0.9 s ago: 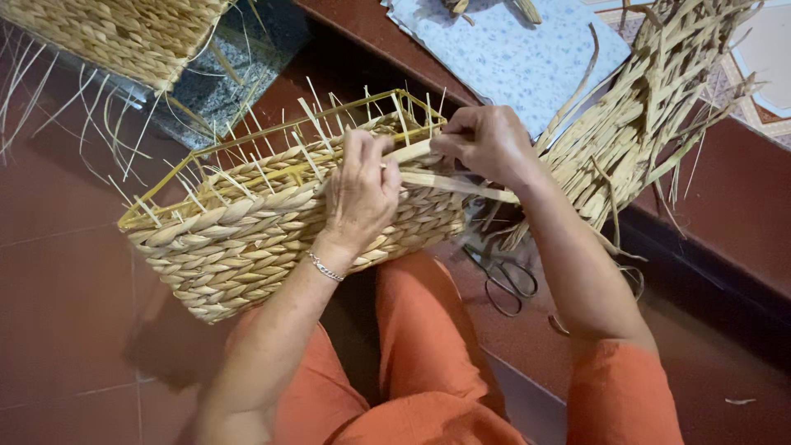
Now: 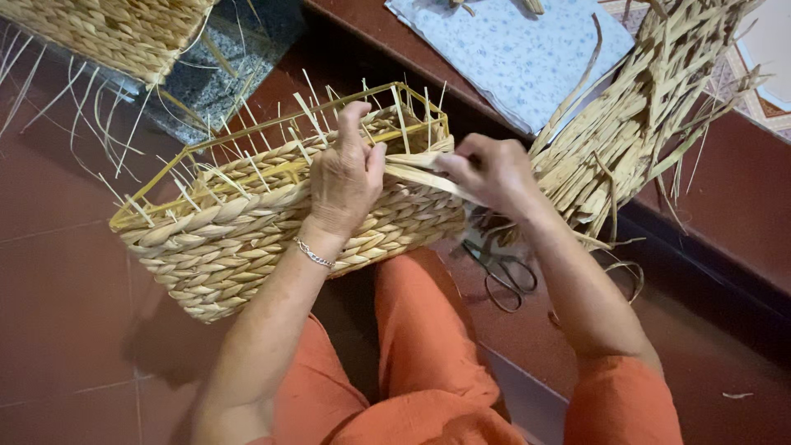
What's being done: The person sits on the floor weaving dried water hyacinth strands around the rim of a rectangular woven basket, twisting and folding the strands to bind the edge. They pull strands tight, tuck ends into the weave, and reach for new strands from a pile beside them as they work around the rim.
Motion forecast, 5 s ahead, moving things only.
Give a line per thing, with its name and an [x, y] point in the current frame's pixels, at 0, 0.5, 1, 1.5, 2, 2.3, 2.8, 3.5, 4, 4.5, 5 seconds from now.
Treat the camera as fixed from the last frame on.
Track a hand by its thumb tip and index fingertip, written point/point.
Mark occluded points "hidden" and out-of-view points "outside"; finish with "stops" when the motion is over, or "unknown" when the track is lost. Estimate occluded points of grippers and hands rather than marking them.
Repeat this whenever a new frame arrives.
rectangular woven basket with yellow wire rim: [282, 213] [282, 213] [284, 213] [287, 210] [289, 211] [289, 212] [289, 209] [288, 206] [304, 199] [303, 197] [276, 211]
pair of dried water hyacinth weaving strands: [433, 173] [483, 164] [504, 161] [454, 164] [439, 156] [458, 177] [438, 170] [435, 164] [454, 166] [442, 165] [421, 187]
left hand: [373, 144]/[361, 116] [379, 143]/[371, 137] [381, 144]/[372, 140] [392, 146]/[402, 127] [394, 172]/[423, 132] [416, 178]/[410, 169] [400, 164]/[401, 170] [406, 128]/[400, 123] [295, 120]/[294, 101] [134, 208]/[154, 218] [104, 198]/[133, 211]
right hand: [444, 161]/[454, 168] [571, 142]/[594, 150] [693, 113]/[706, 130] [466, 179]/[471, 157] [436, 148]/[449, 147] [448, 135]/[450, 136] [417, 146]/[451, 135] [443, 159]/[463, 162] [453, 145]/[463, 147] [452, 141]/[461, 147] [440, 165]/[447, 175]

